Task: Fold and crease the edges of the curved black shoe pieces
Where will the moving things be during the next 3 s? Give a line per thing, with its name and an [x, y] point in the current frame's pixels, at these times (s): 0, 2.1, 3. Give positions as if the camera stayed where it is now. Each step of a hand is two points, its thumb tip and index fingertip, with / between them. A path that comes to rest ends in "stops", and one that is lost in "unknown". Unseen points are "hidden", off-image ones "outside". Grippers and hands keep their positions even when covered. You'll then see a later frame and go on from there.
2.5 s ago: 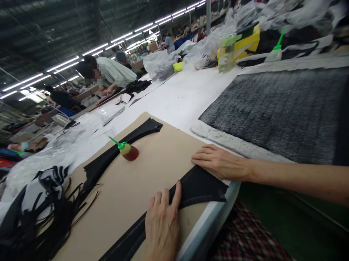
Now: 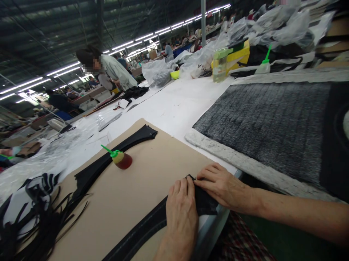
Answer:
curved black shoe piece: [162, 211] [151, 222] [141, 231]
left hand: [186, 195]/[190, 177] outside/[117, 245] [123, 255]/[133, 228]
right hand: [204, 187]/[194, 185] [194, 190]/[181, 190] [155, 221]/[135, 227]

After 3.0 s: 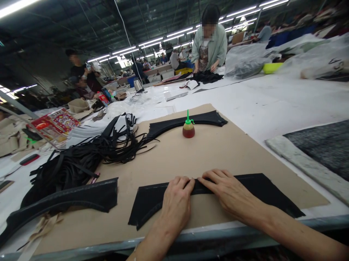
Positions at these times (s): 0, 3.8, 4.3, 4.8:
amber glue bottle with green nozzle: [189, 129] [219, 118] [263, 113] [264, 113]
left hand: [186, 190]/[195, 180] [178, 136]/[176, 134] unknown
right hand: [218, 188]/[198, 180] [216, 121]/[221, 114] [279, 117]/[282, 114] unknown

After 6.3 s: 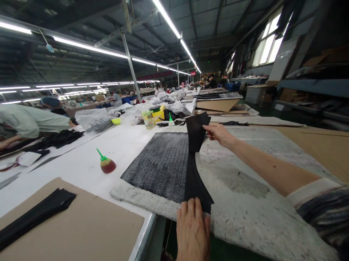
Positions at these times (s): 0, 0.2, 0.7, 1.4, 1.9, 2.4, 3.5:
curved black shoe piece: [193, 145] [199, 123] [208, 116] [224, 104] outside hidden hidden
left hand: [202, 216]/[199, 200] [199, 195]/[198, 185] [196, 187]/[197, 181] [195, 192]/[197, 184] outside unknown
right hand: [200, 125]/[208, 132] [215, 102]/[215, 106] unknown

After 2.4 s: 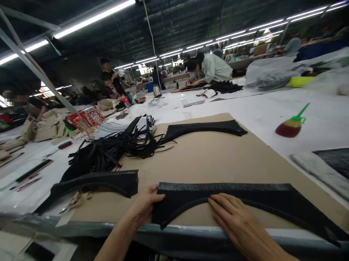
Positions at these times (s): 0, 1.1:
left hand: [169, 197]/[171, 189] [167, 148]/[165, 148]

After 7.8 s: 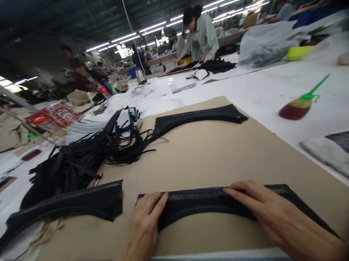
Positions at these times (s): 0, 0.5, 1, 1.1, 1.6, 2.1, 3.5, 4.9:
curved black shoe piece: [210, 199] [192, 200] [196, 200] [196, 199] [200, 201] [189, 203] [200, 201] [199, 201]
left hand: [151, 209]/[166, 194] [154, 213]/[166, 192] [134, 208]/[147, 195] [134, 208]/[148, 195] [133, 210]/[148, 196] [133, 197]/[140, 190] [199, 216]/[207, 203] [200, 213]/[206, 197]

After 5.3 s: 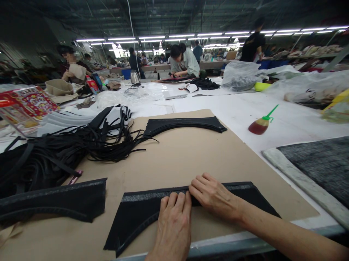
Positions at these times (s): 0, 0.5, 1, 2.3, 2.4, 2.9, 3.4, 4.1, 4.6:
curved black shoe piece: [184, 197] [184, 198] [187, 197] [191, 195] [190, 195] [185, 196] [184, 196] [177, 198] [176, 198]
left hand: [184, 209]/[191, 196] [183, 209]/[190, 192] [182, 203]/[191, 191] [182, 199]/[189, 191] [173, 197]/[182, 192] [153, 201]/[166, 191] [154, 203]/[165, 190] [122, 194]/[130, 191] [121, 194]/[127, 194]
right hand: [193, 190]/[196, 196] [198, 193]/[194, 194] [206, 197]/[193, 187] [223, 199]/[200, 190] [220, 197]/[199, 189] [217, 192]/[197, 186] [189, 196]/[174, 191] [178, 187]/[167, 187] [147, 191]/[146, 190]

